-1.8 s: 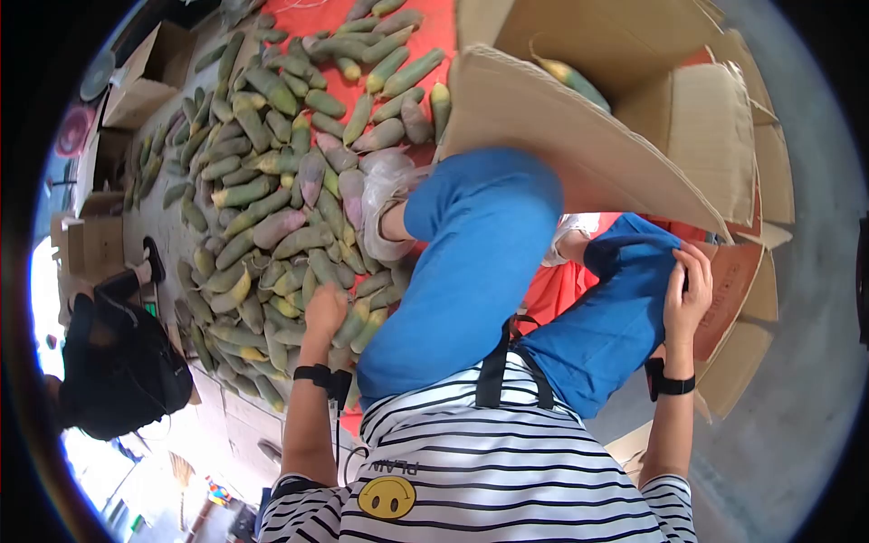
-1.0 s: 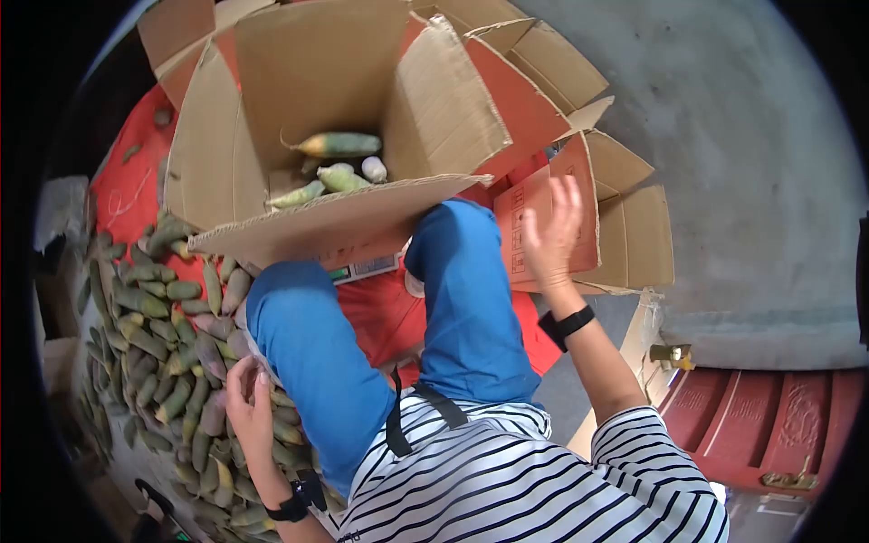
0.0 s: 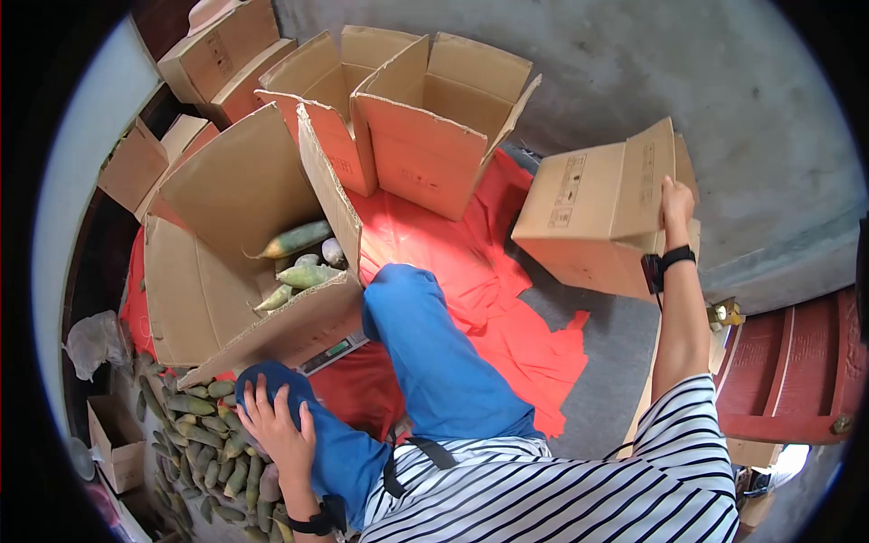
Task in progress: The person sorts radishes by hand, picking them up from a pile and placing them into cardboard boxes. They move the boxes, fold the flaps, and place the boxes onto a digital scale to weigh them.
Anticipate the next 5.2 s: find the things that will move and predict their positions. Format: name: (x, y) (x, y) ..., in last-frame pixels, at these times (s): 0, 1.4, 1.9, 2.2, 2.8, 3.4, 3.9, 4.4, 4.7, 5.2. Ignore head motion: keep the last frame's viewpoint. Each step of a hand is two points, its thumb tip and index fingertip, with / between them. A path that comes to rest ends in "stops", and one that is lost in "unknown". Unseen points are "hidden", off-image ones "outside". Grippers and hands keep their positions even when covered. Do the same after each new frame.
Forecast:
cardboard box with printed flaps: (258, 251) (258, 251) (257, 250) (271, 249) (516, 283) (654, 432) (665, 434) stops
cardboard box with a creased flap: (604, 214) (534, 159) (534, 159) (534, 159) (534, 159) (534, 159) (575, 164) (561, 250) (568, 283) (537, 321)
left hand: (299, 407)/(283, 390) (148, 380)/(138, 375) (167, 322)/(169, 340) (171, 315)/(172, 332) (445, 335)/(429, 350) (605, 384)/(587, 380) (438, 365)/(427, 345) (461, 326)/(437, 287) (482, 308)/(469, 296) (548, 377)/(543, 369)

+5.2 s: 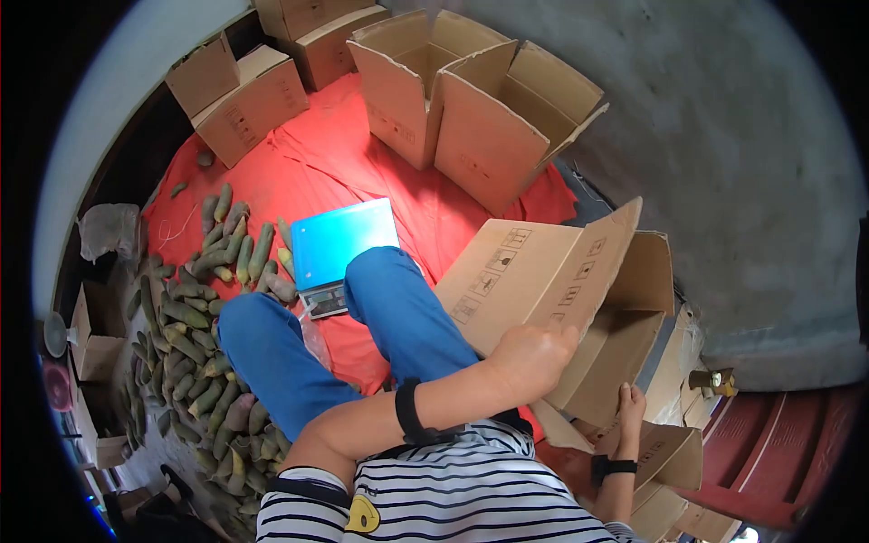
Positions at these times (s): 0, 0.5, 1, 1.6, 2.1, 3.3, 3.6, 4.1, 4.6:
cardboard box with a creased flap: (557, 312) (543, 209) (327, 148) (318, 189) (309, 187) stops
left hand: (560, 355)/(557, 345) (453, 257)/(440, 247) (192, 187)/(187, 201) (178, 229)/(169, 230) (271, 326)/(254, 316) (299, 323)/(285, 314) (297, 324)/(282, 314) (284, 333)/(273, 322) (296, 323)/(285, 313)
right hand: (624, 384)/(619, 394) (652, 295)/(641, 306) (462, 106)/(464, 121) (430, 128)/(435, 123) (532, 141)/(512, 102) (278, 329)/(276, 316) (359, 366)/(355, 361) (472, 299)/(467, 298) (494, 310)/(504, 313)

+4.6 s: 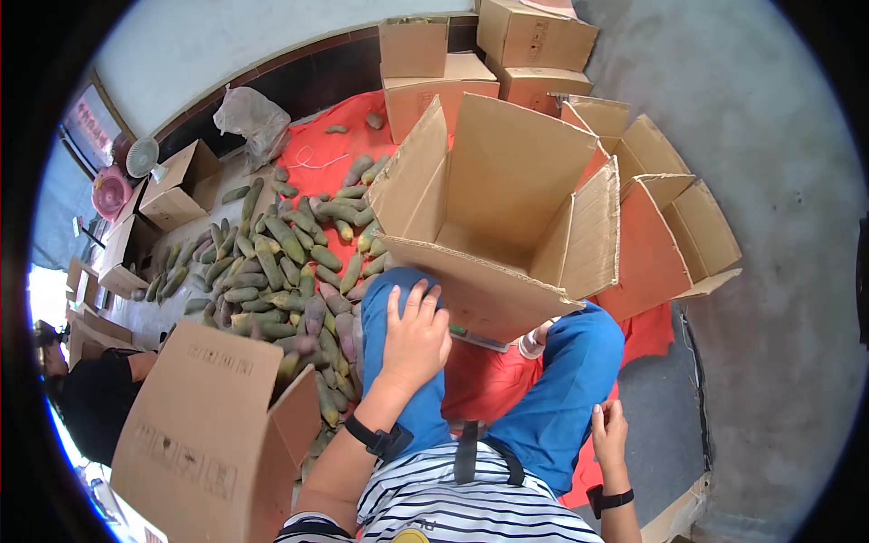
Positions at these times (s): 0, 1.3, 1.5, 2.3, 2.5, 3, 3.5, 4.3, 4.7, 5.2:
green radish with a pale yellow root end: hidden (295, 396) (297, 395) (320, 277) (434, 189) (458, 234) (473, 265) stops
pale green radish: hidden hidden hidden hidden hidden hidden (310, 412) (285, 388) (470, 217) (495, 268)
left hand: (444, 331)/(440, 317) (303, 421)/(281, 411) (305, 414)/(283, 409) (312, 325)/(300, 303) (397, 243)/(369, 197) (457, 235)/(455, 213) (318, 434)/(303, 422) (276, 396)/(282, 396) (351, 274)/(333, 240) (310, 444)/(293, 450)
right hand: (597, 407)/(601, 412) (568, 395)/(588, 409) (565, 393)/(585, 409) (573, 336)/(593, 320) (530, 296)/(542, 273) (519, 309)/(525, 299) (514, 306)/(519, 294) (511, 305)/(514, 294) (510, 307)/(515, 297) (518, 307)/(522, 296)

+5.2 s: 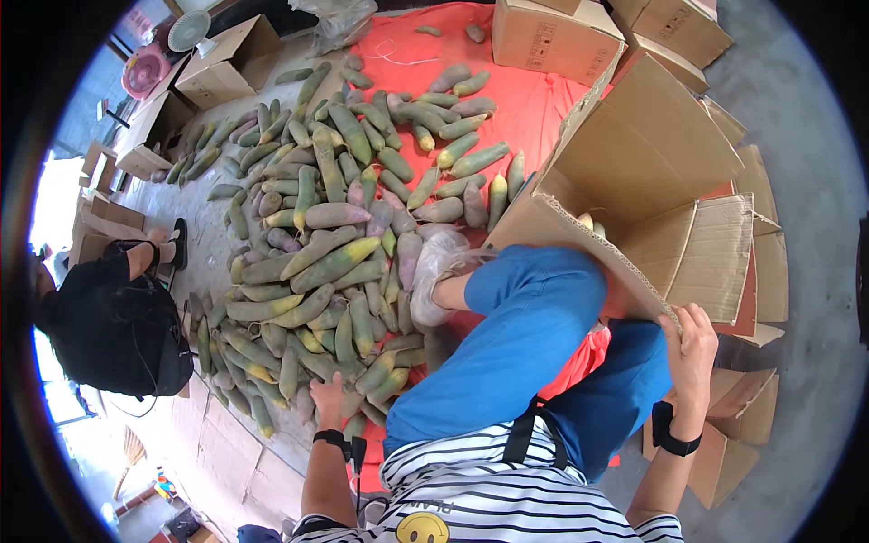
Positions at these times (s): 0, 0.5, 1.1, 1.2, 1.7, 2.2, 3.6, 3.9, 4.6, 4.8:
dark green radish: (350, 400) (341, 384) (622, 208) (664, 235) (558, 203) stops
slender curved gray-green radish: (319, 248) (319, 248) (319, 248) (319, 248) (319, 248) (320, 248) (660, 222) (600, 207) stops
large green radish with a bright yellow tip: (335, 263) (335, 263) (335, 263) (335, 263) (335, 263) (335, 263) (335, 263) (335, 263) (357, 269) (373, 286)
left hand: (336, 374)/(313, 378) (333, 360)/(337, 369) (516, 241)/(500, 177) (497, 235)/(487, 198) (358, 294)/(341, 280) (307, 281)/(292, 257) (531, 212)/(507, 156) (344, 278)/(325, 254) (345, 308)/(328, 289) (384, 311)/(375, 312)
right hand: (663, 319)/(671, 308) (663, 316)/(671, 308) (662, 321)/(669, 312) (663, 321)/(670, 312) (657, 328)/(663, 311) (660, 304)/(669, 298) (663, 316)/(672, 308) (657, 313)/(664, 299) stops

